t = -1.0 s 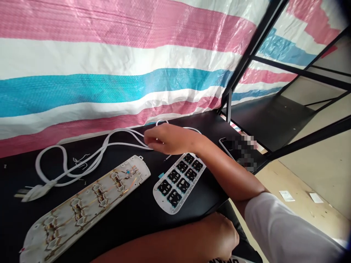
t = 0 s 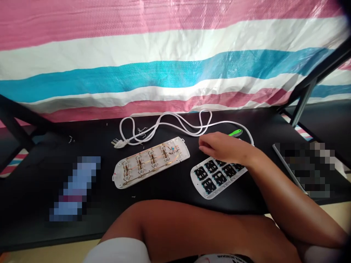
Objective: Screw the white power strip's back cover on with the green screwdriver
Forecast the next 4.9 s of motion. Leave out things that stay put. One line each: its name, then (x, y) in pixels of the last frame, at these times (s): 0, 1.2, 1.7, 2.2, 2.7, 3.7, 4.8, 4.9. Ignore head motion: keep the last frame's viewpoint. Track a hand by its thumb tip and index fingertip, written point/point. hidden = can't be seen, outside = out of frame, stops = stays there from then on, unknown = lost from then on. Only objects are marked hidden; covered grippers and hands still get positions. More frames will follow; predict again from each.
left hand: outside (257, 195)/(254, 195) (259, 225)/(257, 224) stops
right hand: (202, 148)/(204, 151) (238, 151)/(237, 152) (237, 151)/(237, 156) (247, 155)/(238, 152) (247, 160)/(238, 154) (245, 161)/(239, 156) (248, 160)/(241, 153) (248, 160)/(240, 153)

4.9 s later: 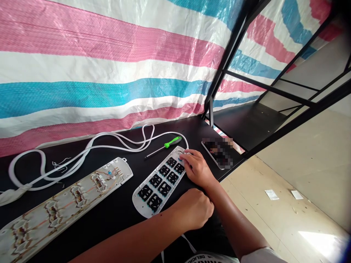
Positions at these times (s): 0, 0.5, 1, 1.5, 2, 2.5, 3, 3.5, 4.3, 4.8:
white power strip back cover: (66, 205) (66, 205) (66, 205) (66, 205) (66, 205) (66, 205) (66, 205) (80, 200) (75, 197) (90, 186)
left hand: (205, 212)/(203, 212) (205, 211)/(203, 212) (206, 211)/(203, 211) (206, 210)/(203, 210) (205, 208)/(203, 210) (138, 195)/(132, 181) (18, 262)/outside (2, 248)/(2, 246) (1, 261)/outside outside/(15, 238)
right hand: (186, 162)/(179, 158) (188, 160)/(181, 156) (190, 157)/(187, 149) (191, 157)/(187, 148) (192, 158)/(188, 148) (191, 159)/(189, 149) (192, 157)/(188, 151) (125, 168)/(131, 173) (124, 166)/(128, 168) (143, 155)/(147, 155)

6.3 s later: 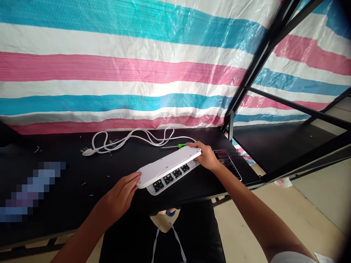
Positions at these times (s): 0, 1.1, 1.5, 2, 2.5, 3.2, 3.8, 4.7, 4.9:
white power strip back cover: (168, 164) (166, 172) (167, 171) (149, 183) (142, 181) (148, 183) (146, 184) (148, 183) (149, 181)
white power strip socket body with cord: (172, 176) (175, 181) (175, 181) (160, 192) (160, 189) hidden hidden hidden hidden
left hand: (134, 188)/(143, 179) (152, 194)/(146, 171) (159, 188)/(153, 167) (137, 199)/(139, 170) (134, 197)/(134, 166) (140, 200)/(138, 171) stops
right hand: (194, 154)/(189, 147) (206, 159)/(192, 148) (197, 172)/(184, 149) (185, 189)/(176, 164) (184, 183)/(175, 157) (184, 187)/(176, 159) (186, 185)/(177, 160) (190, 184)/(181, 159) (189, 184)/(181, 159)

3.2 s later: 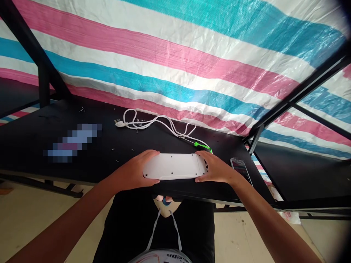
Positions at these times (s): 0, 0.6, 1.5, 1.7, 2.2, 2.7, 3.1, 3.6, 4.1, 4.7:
green and black screwdriver: (196, 145) (196, 145) (196, 145) (196, 145) (196, 145) (196, 145) (196, 145) (196, 145) (196, 145) (193, 121)
right hand: (197, 182)/(194, 154) (199, 181)/(195, 155) (203, 181)/(199, 155) (202, 181)/(199, 155) (199, 183)/(196, 155) (203, 182)/(197, 154) (203, 182)/(198, 154) (197, 181)/(195, 153) (203, 152)/(200, 146) (199, 117)/(201, 116)

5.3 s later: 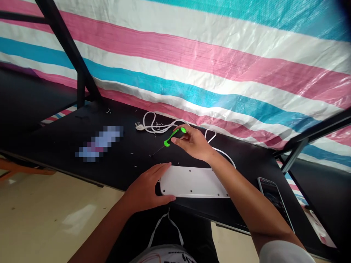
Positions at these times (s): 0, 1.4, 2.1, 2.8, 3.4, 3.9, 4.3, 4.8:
green and black screwdriver: (167, 142) (202, 144) (203, 143) (202, 142) (201, 142) (196, 140) (197, 140) (219, 141)
left hand: (170, 196)/(171, 164) (170, 194)/(171, 164) (170, 194)/(171, 164) (170, 194)/(171, 164) (170, 194)/(171, 164) (171, 193)/(171, 164) (170, 193)/(171, 164) (164, 191)/(167, 164)
right hand: (172, 142)/(174, 135) (199, 131)/(206, 133) (200, 129)/(206, 132) (199, 128)/(205, 132) (199, 129)/(204, 131) (195, 129)/(201, 130) (197, 127)/(203, 130) (214, 126)/(220, 128)

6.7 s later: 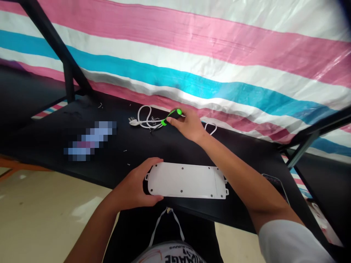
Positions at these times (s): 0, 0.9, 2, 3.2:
green and black screwdriver: (164, 122) (184, 142) (196, 135) (174, 153)
right hand: (166, 119)/(171, 117) (194, 130)/(195, 130) (206, 126)/(207, 126) (179, 129)/(183, 130)

